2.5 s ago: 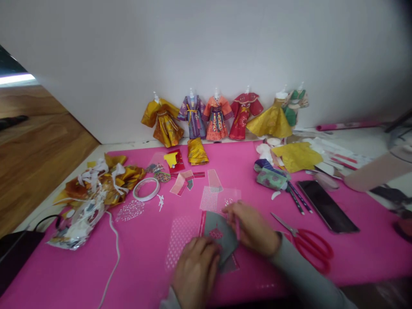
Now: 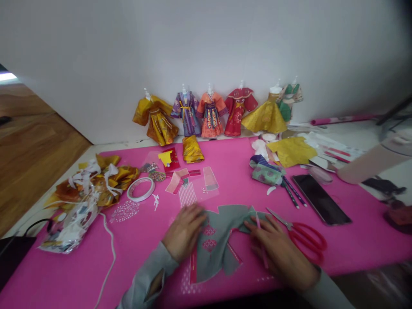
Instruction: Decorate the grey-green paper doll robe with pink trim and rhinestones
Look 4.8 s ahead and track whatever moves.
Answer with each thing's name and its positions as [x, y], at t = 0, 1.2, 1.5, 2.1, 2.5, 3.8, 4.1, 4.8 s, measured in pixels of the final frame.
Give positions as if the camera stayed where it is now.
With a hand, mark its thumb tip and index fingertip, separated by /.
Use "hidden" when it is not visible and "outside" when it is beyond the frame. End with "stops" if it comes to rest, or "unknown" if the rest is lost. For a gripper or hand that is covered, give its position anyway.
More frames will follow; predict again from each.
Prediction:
grey-green paper doll robe with pink trim: [224, 233] [230, 227] [230, 226] [229, 219] [229, 217] [227, 218] [227, 218] [230, 217]
pink pen-shaped craft tool: [261, 238] [288, 232] [271, 221] [261, 189] [239, 227] [235, 220] [239, 221] [239, 242]
left hand: [199, 226]/[206, 217] [202, 237]/[212, 227] [201, 237]/[212, 227] [201, 235]/[211, 225] [195, 237]/[205, 226] [181, 232]/[192, 222] [193, 229]/[201, 220] [192, 248]/[200, 245]
right hand: [255, 241]/[243, 229] [276, 222]/[278, 222] [262, 215]/[265, 217] [254, 193]/[251, 193] [235, 237]/[229, 231] [234, 231]/[225, 222] [237, 233]/[228, 222] [241, 253]/[224, 243]

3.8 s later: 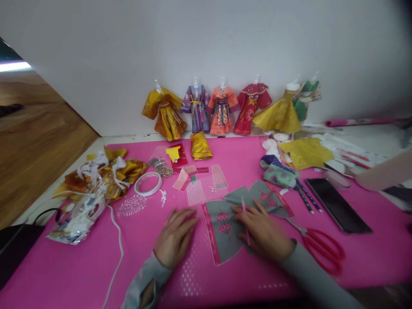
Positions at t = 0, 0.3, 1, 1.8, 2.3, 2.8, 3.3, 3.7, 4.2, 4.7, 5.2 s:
grey-green paper doll robe with pink trim: [236, 218] [236, 218] [240, 218] [245, 225] [248, 233] [247, 235] [247, 231] stops
pink pen-shaped craft tool: [245, 221] [250, 222] [250, 244] [249, 226] [254, 224] [251, 216] [253, 216] [250, 213] [245, 219] [253, 214] [221, 196]
small clear rhinestone sheet: [205, 190] [205, 190] [205, 190] [205, 190] [205, 190] [205, 190] [201, 196] [195, 208] stops
left hand: [190, 229]/[201, 220] [202, 228]/[210, 219] [202, 248]/[210, 244] [250, 284]/[253, 262] [252, 297]/[249, 265] [223, 244]/[226, 224] [206, 227]/[205, 209] [203, 237]/[202, 219] [237, 280]/[235, 251] [232, 268]/[232, 250] [202, 241]/[208, 225]
right hand: [244, 232]/[235, 223] [247, 234]/[238, 223] [252, 256]/[235, 245] [246, 229]/[235, 213] [249, 228]/[242, 215] [247, 221]/[240, 207] [250, 220]/[241, 206] [245, 220]/[237, 200] [238, 227]/[232, 211] [237, 208]/[226, 203] [213, 201]/[208, 201]

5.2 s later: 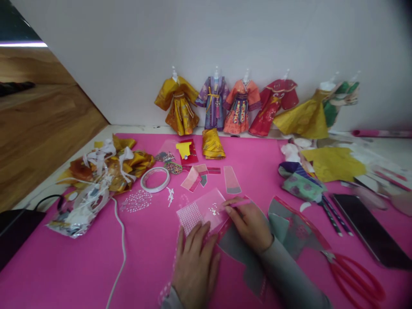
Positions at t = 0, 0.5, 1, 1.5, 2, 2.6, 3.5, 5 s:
pink pen-shaped craft tool: [237, 203] [229, 206] [229, 206] [230, 206] [233, 205] [229, 207] [237, 210] [242, 203]
left hand: [212, 252]/[220, 234] [211, 250]/[217, 233] [212, 253]/[217, 235] [211, 252]/[217, 235] [214, 252]/[221, 238] [215, 252]/[221, 238] [214, 253]/[223, 240] [221, 236]/[225, 221]
right hand: [227, 208]/[221, 207] [221, 210]/[216, 209] [220, 209]/[215, 208] [221, 209]/[216, 208] [223, 209]/[218, 210] [221, 210]/[216, 210] [227, 216]/[224, 219] [236, 206]/[232, 208]

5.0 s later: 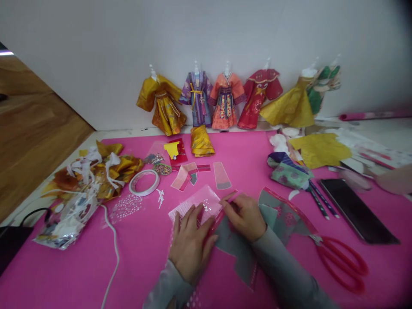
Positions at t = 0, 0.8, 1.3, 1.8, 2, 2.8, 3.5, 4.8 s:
pink pen-shaped craft tool: [229, 198] [237, 204] [238, 204] [238, 205] [238, 205] [232, 221] [231, 214] [225, 197]
left hand: [211, 232]/[215, 217] [183, 216]/[207, 208] [182, 216]/[207, 208] [182, 216]/[208, 209] [183, 216]/[208, 209] [185, 217]/[210, 211] [185, 222]/[197, 213] [199, 234]/[206, 224]
right hand: [223, 202]/[220, 204] [220, 209]/[215, 209] [219, 210]/[214, 209] [219, 210]/[213, 210] [219, 211]/[213, 210] [217, 213]/[215, 212] [219, 205]/[218, 206] [215, 201]/[212, 202]

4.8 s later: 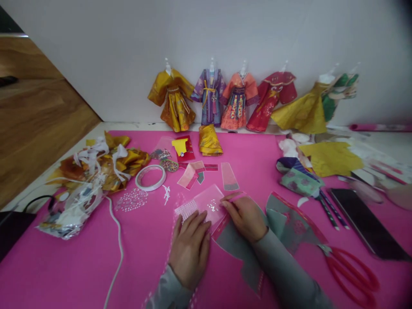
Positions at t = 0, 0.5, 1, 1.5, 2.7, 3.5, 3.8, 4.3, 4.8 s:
pink pen-shaped craft tool: [234, 198] [233, 198] [233, 198] [233, 198] [230, 216] [230, 215] [230, 215] [239, 207] [260, 196]
left hand: [206, 235]/[213, 224] [206, 235]/[213, 226] [207, 235]/[213, 225] [207, 234]/[213, 225] [218, 246]/[226, 243] stops
right hand: [224, 202]/[220, 202] [224, 202]/[220, 202] [224, 202]/[219, 203] [224, 202]/[220, 204] [223, 222]/[221, 227] [222, 222]/[222, 228] [222, 222]/[221, 228] [227, 214]/[224, 218] [248, 194]/[240, 191]

